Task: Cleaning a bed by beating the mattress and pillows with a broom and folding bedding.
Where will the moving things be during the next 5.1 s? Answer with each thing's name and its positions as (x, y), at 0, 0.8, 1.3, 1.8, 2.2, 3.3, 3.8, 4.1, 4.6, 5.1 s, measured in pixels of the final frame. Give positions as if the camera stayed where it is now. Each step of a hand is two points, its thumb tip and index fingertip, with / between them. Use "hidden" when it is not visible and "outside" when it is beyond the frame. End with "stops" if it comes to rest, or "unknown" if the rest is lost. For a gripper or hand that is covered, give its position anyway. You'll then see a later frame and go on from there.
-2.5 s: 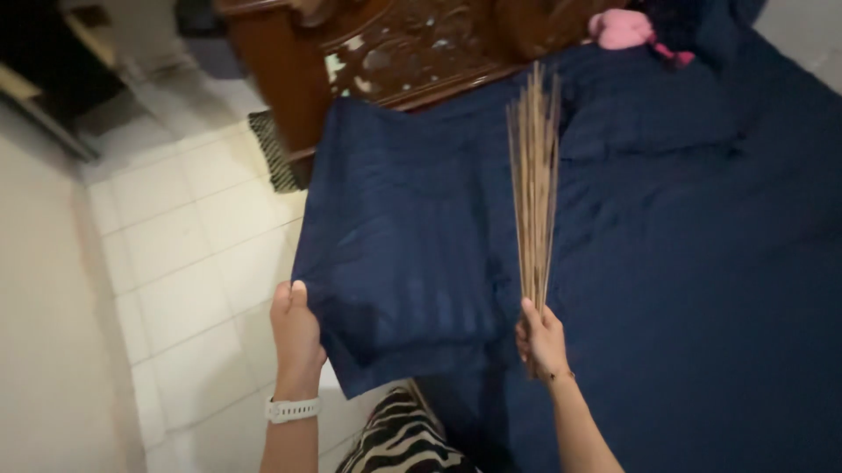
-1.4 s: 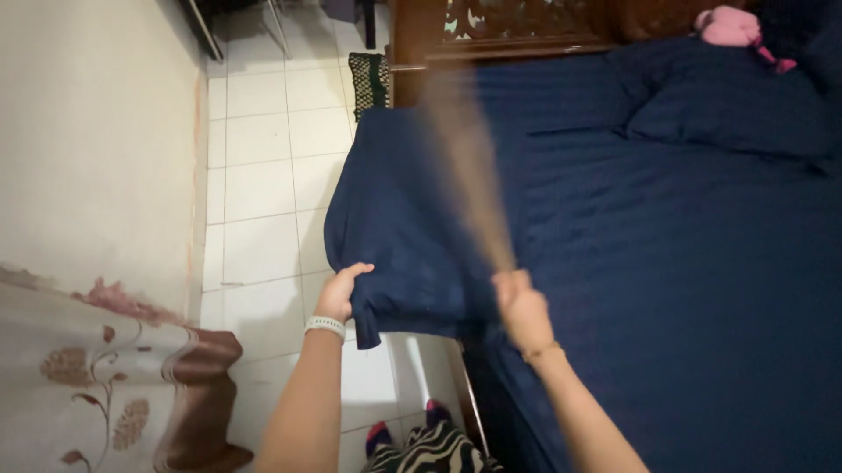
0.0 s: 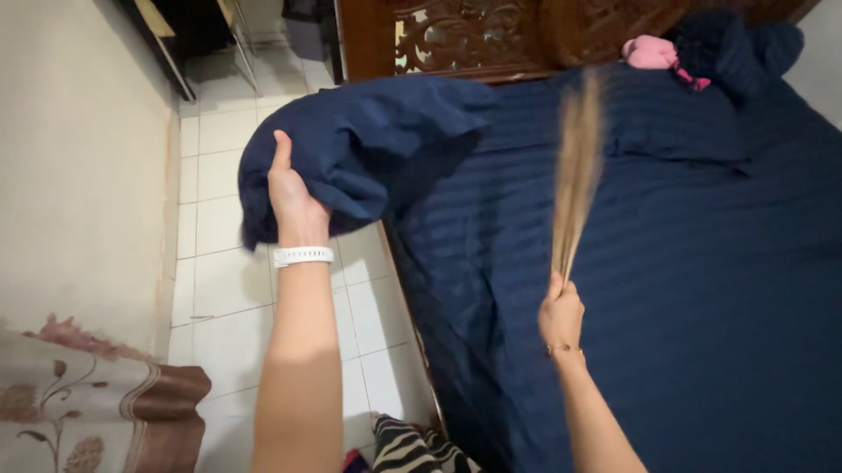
stick broom: (572, 204) (423, 237) (527, 167) (679, 145) (609, 166) (455, 191) (418, 217) (391, 287) (424, 280) (599, 223)
navy striped pillow: (362, 147) (262, 276) (254, 252) (454, 208) (430, 232) stops
left hand: (280, 132)/(310, 120) (184, 246)/(210, 234) (231, 176)/(246, 173) (551, 310)/(536, 323) (430, 330)/(434, 340) (295, 310)/(300, 308) (282, 318)/(287, 316) (283, 316)/(289, 313) (299, 309)/(304, 307) (386, 249)/(381, 252)
right hand: (546, 274)/(547, 288) (439, 288)/(447, 301) (531, 240)/(525, 257) (653, 238)/(632, 261) (553, 255)/(544, 274) (428, 264)/(435, 276) (426, 300)/(437, 304) (435, 318)/(448, 315) (462, 326)/(474, 325) (567, 275)/(579, 282)

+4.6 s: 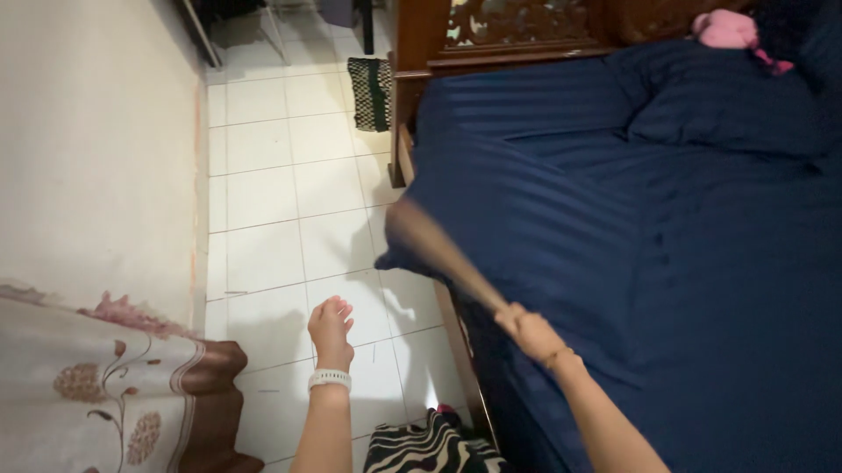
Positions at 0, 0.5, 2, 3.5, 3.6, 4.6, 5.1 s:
stick broom: (460, 269) (646, 211) (550, 165) (571, 221) (574, 251) outside (809, 295)
navy striped pillow: (513, 236) (513, 236) (513, 236) (457, 175) (458, 174) (666, 104) (619, 154)
left hand: (335, 298)/(339, 296) (418, 236)/(413, 238) (396, 215)/(397, 212) (385, 226)/(369, 235) (387, 220)/(371, 231) outside (606, 165)/(607, 166)
right hand: (502, 318)/(513, 315) (609, 265)/(621, 272) (513, 175)/(504, 190) (532, 242)/(525, 257) (535, 262)/(528, 274) outside (744, 316)/(729, 325)

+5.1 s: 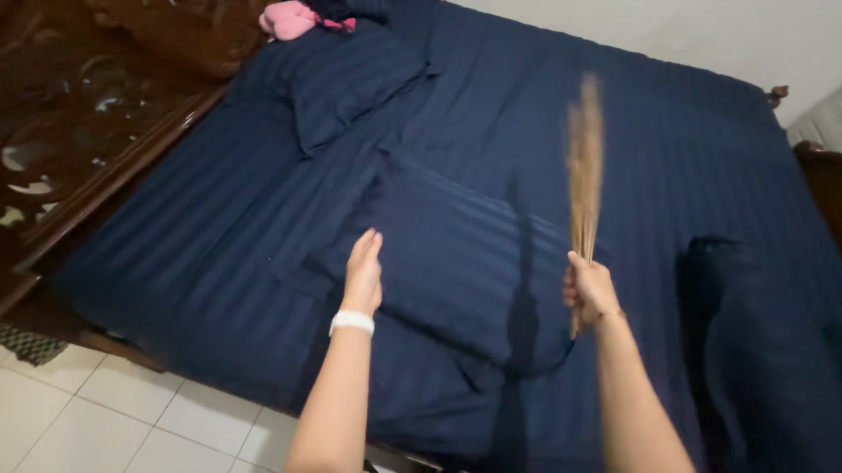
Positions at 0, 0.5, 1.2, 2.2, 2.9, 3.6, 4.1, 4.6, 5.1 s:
stick broom: (583, 210) (411, 266) (350, 389) (374, 393) (402, 365) (339, 323) (264, 382) (204, 341) (233, 419)
left hand: (376, 236)/(374, 227) (261, 297)/(258, 288) (278, 329)/(274, 320) (263, 364)/(262, 354) (220, 400)/(221, 386) (195, 392)/(193, 380) (171, 386)/(163, 380) (125, 384)/(121, 380) (37, 365)/(39, 360)
right hand: (567, 257)/(568, 272) (440, 348)/(434, 347) (428, 403)/(433, 398) (444, 437)/(449, 432) (446, 424)/(452, 421) (354, 379)/(361, 386) (323, 388)/(332, 391) (285, 342)/(284, 347) (274, 411)/(278, 406)

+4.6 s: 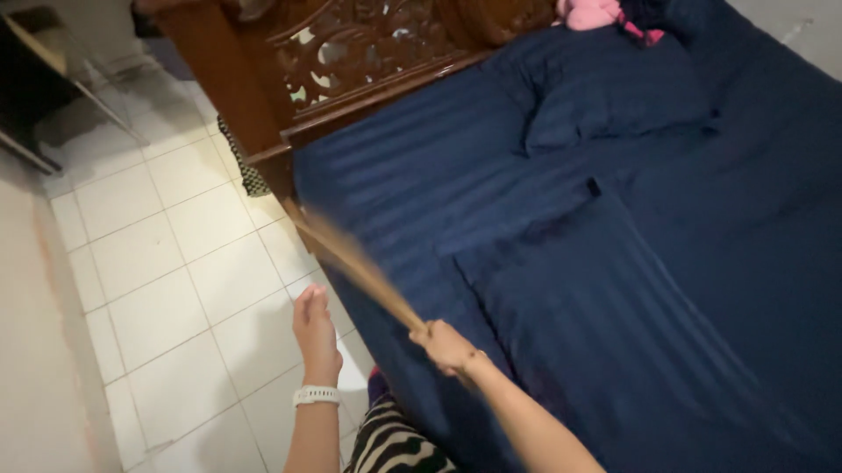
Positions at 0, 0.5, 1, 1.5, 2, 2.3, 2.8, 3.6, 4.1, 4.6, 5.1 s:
stick broom: (375, 286) (353, 350) (384, 255) (378, 233) (424, 220) (389, 216) (482, 170) (482, 180) (483, 153) (457, 211) (474, 228)
left hand: (319, 292)/(317, 285) (283, 240)/(285, 235) (282, 214)/(284, 210) (269, 214)/(271, 210) (261, 217)/(266, 212) (276, 209)/(281, 206) (282, 194)/(282, 188) (287, 187)/(287, 184) (277, 209)/(281, 209) (295, 210)/(298, 210) (343, 218)/(346, 216)
right hand: (428, 330)/(424, 333) (382, 370)/(386, 366) (412, 300)/(417, 305) (405, 275)/(410, 277) (443, 259)/(442, 272) (421, 261)/(427, 262) (480, 234)/(483, 237) (465, 212)/(470, 222) (475, 201)/(474, 199) (454, 260)/(456, 268) (455, 291)/(458, 299)

